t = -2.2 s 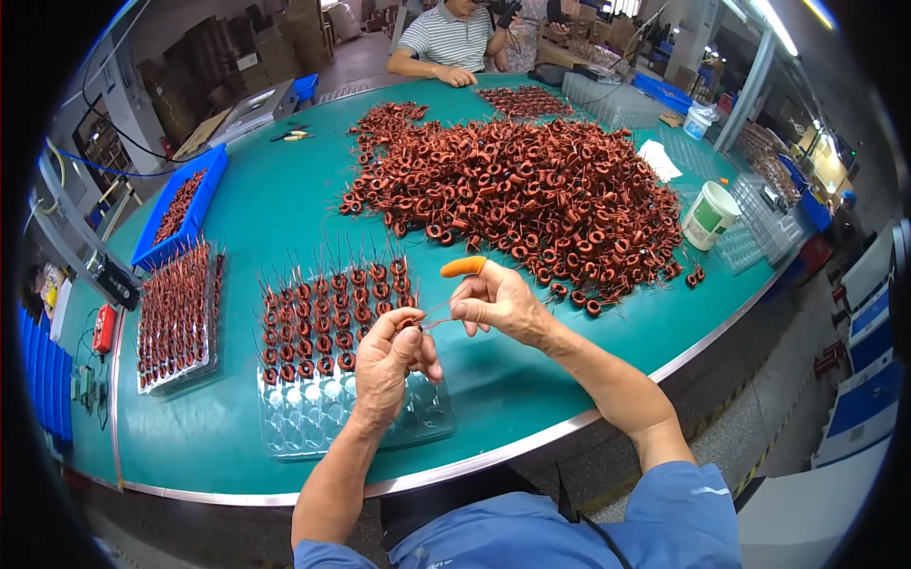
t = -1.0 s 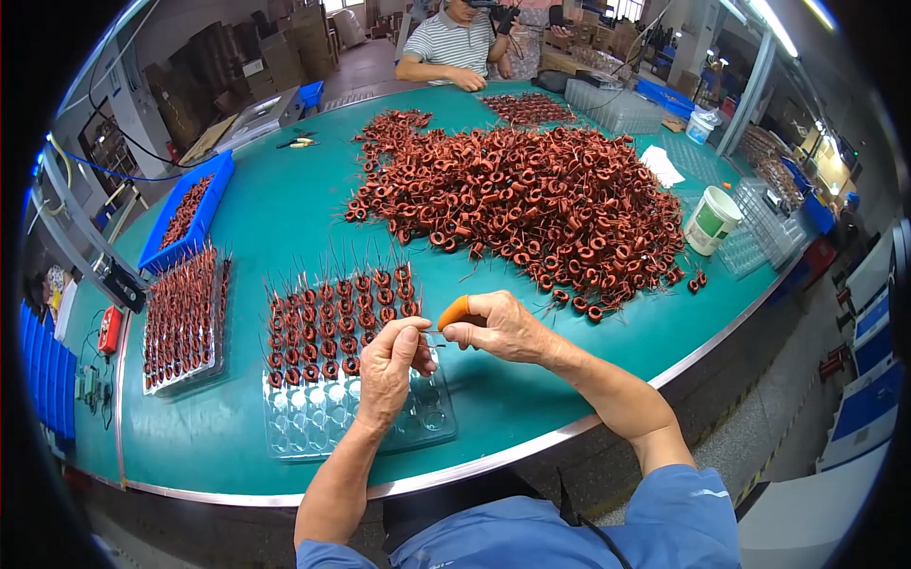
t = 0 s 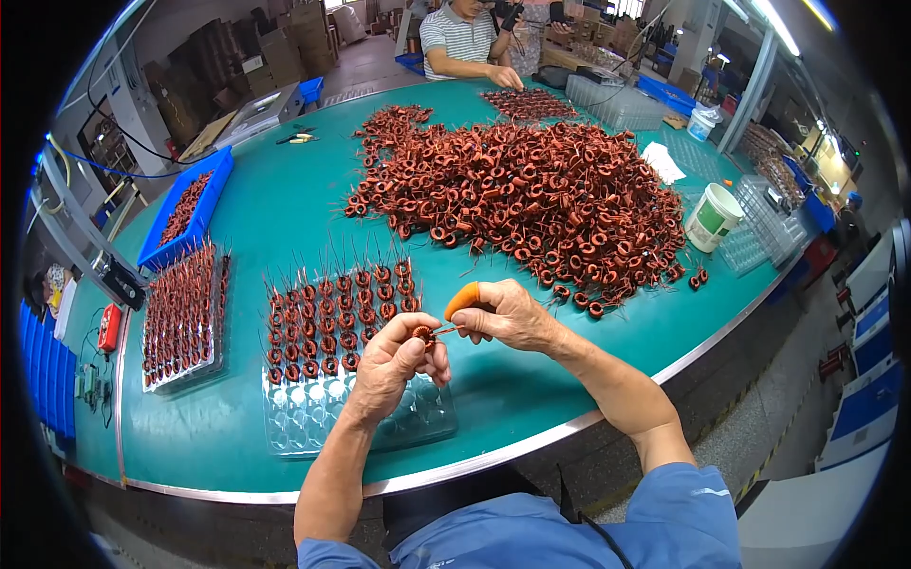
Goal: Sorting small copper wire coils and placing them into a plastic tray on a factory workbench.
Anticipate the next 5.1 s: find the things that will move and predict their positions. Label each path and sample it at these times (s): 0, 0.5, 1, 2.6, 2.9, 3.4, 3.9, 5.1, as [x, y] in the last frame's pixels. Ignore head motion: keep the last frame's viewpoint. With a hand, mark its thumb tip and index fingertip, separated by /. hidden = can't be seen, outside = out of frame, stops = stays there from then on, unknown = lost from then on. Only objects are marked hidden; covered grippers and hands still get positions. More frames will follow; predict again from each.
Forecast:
copper wire coil: [423, 337] [420, 340] [431, 338] [437, 346] [442, 334] [423, 331] [416, 328] [428, 335]
left hand: [414, 338]/[438, 323] [417, 344]/[432, 322] [444, 350]/[436, 326] [457, 359]/[444, 336] [443, 337]/[440, 320] [428, 330]/[437, 310] [428, 326]/[431, 310] [441, 331]/[451, 329]
right hand: [455, 316]/[450, 317] [450, 304]/[449, 278] [447, 316]/[446, 332] [455, 318]/[462, 332] [460, 309]/[462, 325] [447, 308]/[441, 298] [447, 314]/[450, 301] [466, 285]/[455, 303]

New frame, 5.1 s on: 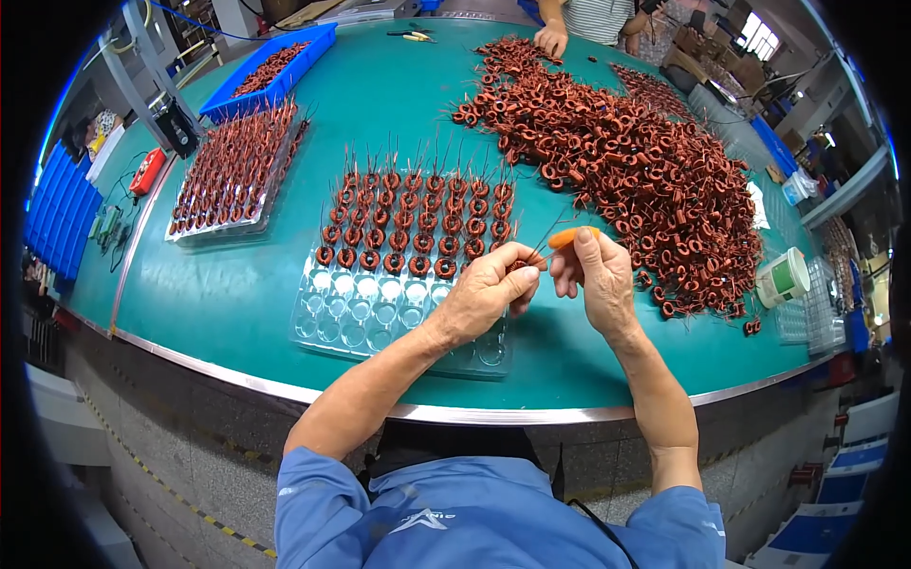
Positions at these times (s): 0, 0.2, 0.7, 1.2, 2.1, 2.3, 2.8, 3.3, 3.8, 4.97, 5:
copper wire coil: [521, 266] [527, 276] [528, 268] [394, 247] [317, 277] stops
copper wire coil: hidden hidden hidden hidden hidden hidden hidden [621, 223] [531, 256] [521, 265] [520, 265]
left hand: [535, 267]/[541, 269] [542, 278]/[547, 280] [546, 277]/[547, 245] [555, 324]/[571, 310] [551, 334]/[563, 321] [549, 336]/[557, 328] [546, 335]/[556, 324] [540, 280]/[545, 262] [522, 245]/[537, 239] [526, 258]/[536, 261] [523, 254]/[534, 257]
right hand: [580, 231]/[555, 245] [583, 230]/[556, 251] [558, 252]/[563, 230] [423, 217]/[419, 207] [424, 192]/[422, 174] [562, 170]/[563, 157] [580, 191]/[579, 177] [630, 189]/[624, 177] [567, 235]/[560, 216] [543, 261]/[549, 253] [541, 266]/[551, 258]

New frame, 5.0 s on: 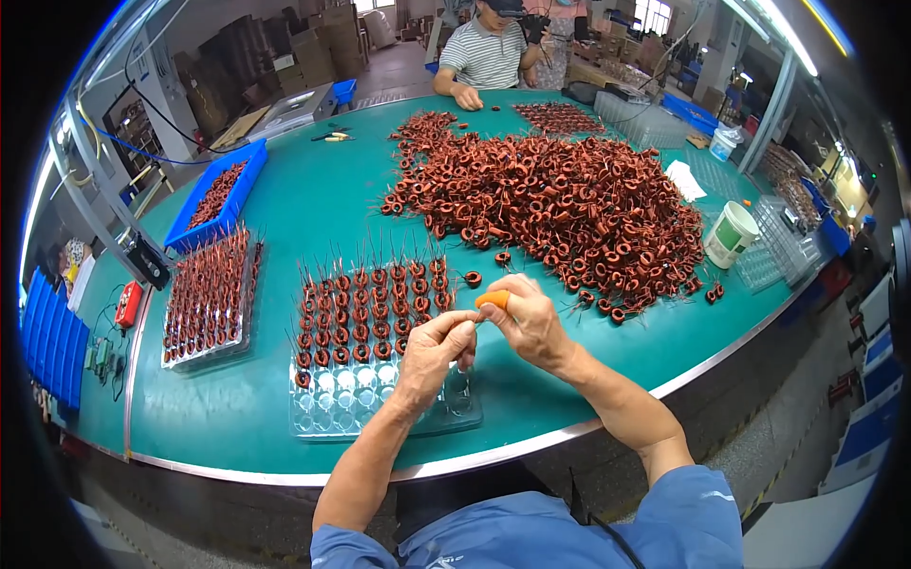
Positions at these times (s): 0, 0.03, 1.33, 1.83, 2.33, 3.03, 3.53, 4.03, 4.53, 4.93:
copper wire coil: [464, 326] [463, 326] [448, 322] [453, 324] [441, 313] [450, 319] [452, 329] [459, 337] [456, 329] [445, 321]
left hand: [466, 320]/[478, 318] [463, 317]/[476, 316] [459, 319]/[458, 307] [471, 331]/[467, 310] [456, 318]/[452, 299] [463, 327]/[461, 307] [440, 312]/[467, 334] [474, 333]/[471, 323] [464, 326]/[474, 322] [450, 312]/[458, 310]
right hand: [481, 317]/[485, 309] [480, 322]/[486, 313] [501, 279]/[482, 291] [503, 279]/[483, 287] [486, 302]/[475, 302] [500, 278]/[478, 300] [496, 292]/[494, 299] [499, 287]/[489, 297] [502, 286]/[489, 293] [506, 282]/[487, 296]

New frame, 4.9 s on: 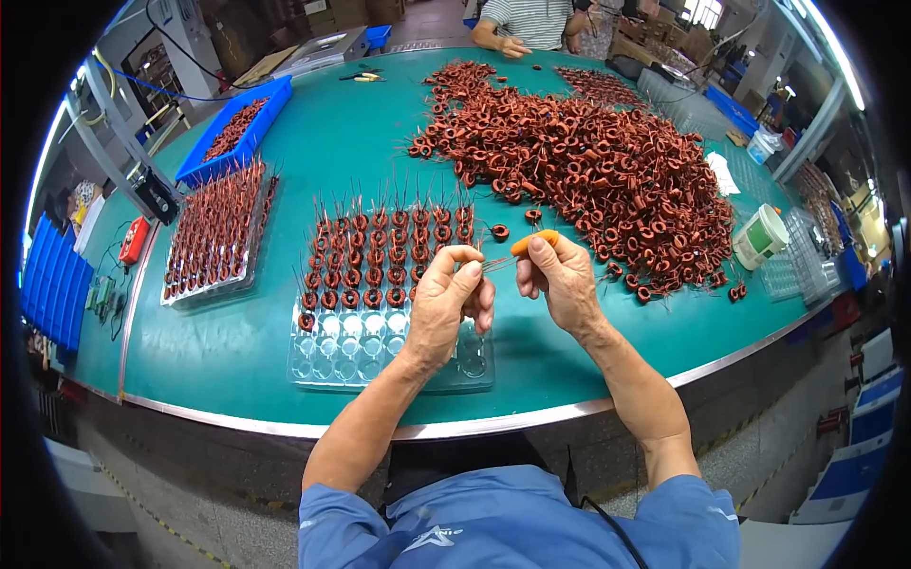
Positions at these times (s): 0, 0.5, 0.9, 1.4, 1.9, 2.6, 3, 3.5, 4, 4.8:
copper wire coil: [467, 272] [470, 274] [479, 288] [483, 291] [478, 287] [485, 283] [478, 275] [485, 279] [479, 285] [494, 277]
left hand: [473, 262]/[481, 261] [481, 271]/[474, 259] [489, 297]/[485, 279] [486, 307]/[492, 289] [477, 302]/[487, 287] [484, 280]/[491, 256] [480, 274]/[493, 255] [501, 278]/[507, 263] [496, 279]/[504, 278] [510, 280]/[505, 256]
right hand: [538, 237]/[514, 250] [506, 258]/[498, 279] [502, 271]/[500, 291] [499, 276]/[502, 290] [501, 276]/[502, 288] [505, 268]/[501, 272] [512, 267]/[505, 259] [537, 241]/[540, 229] [546, 235]/[526, 243] [517, 256]/[515, 245]

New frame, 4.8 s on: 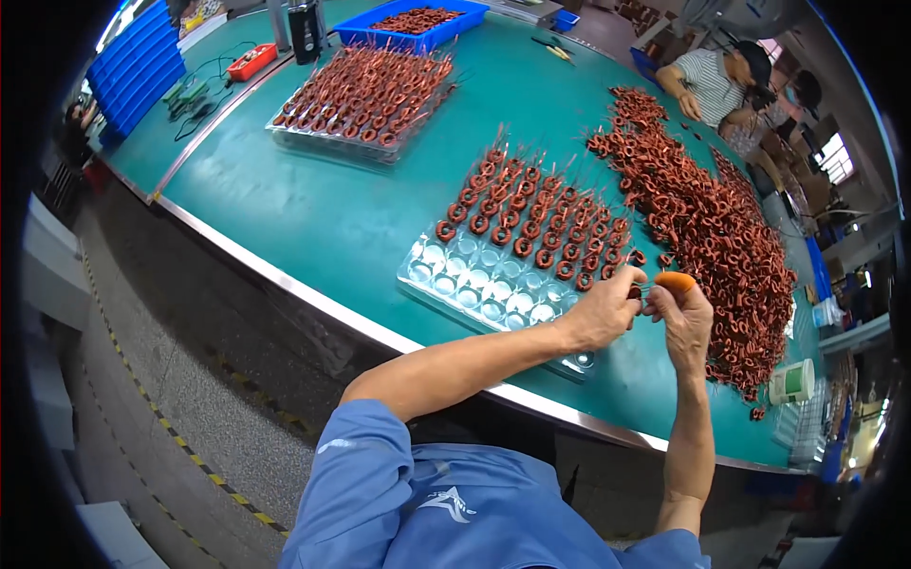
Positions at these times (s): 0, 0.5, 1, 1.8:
copper wire coil: [633, 293] [494, 233] [468, 241] [468, 241]
left hand: [639, 302]/[641, 280] [621, 338]/[634, 328] [620, 340]/[633, 334] [611, 339]/[622, 334]
right hand: [657, 287]/[658, 278] [513, 216]/[510, 211] [541, 196]/[541, 179] [657, 245]/[673, 241]

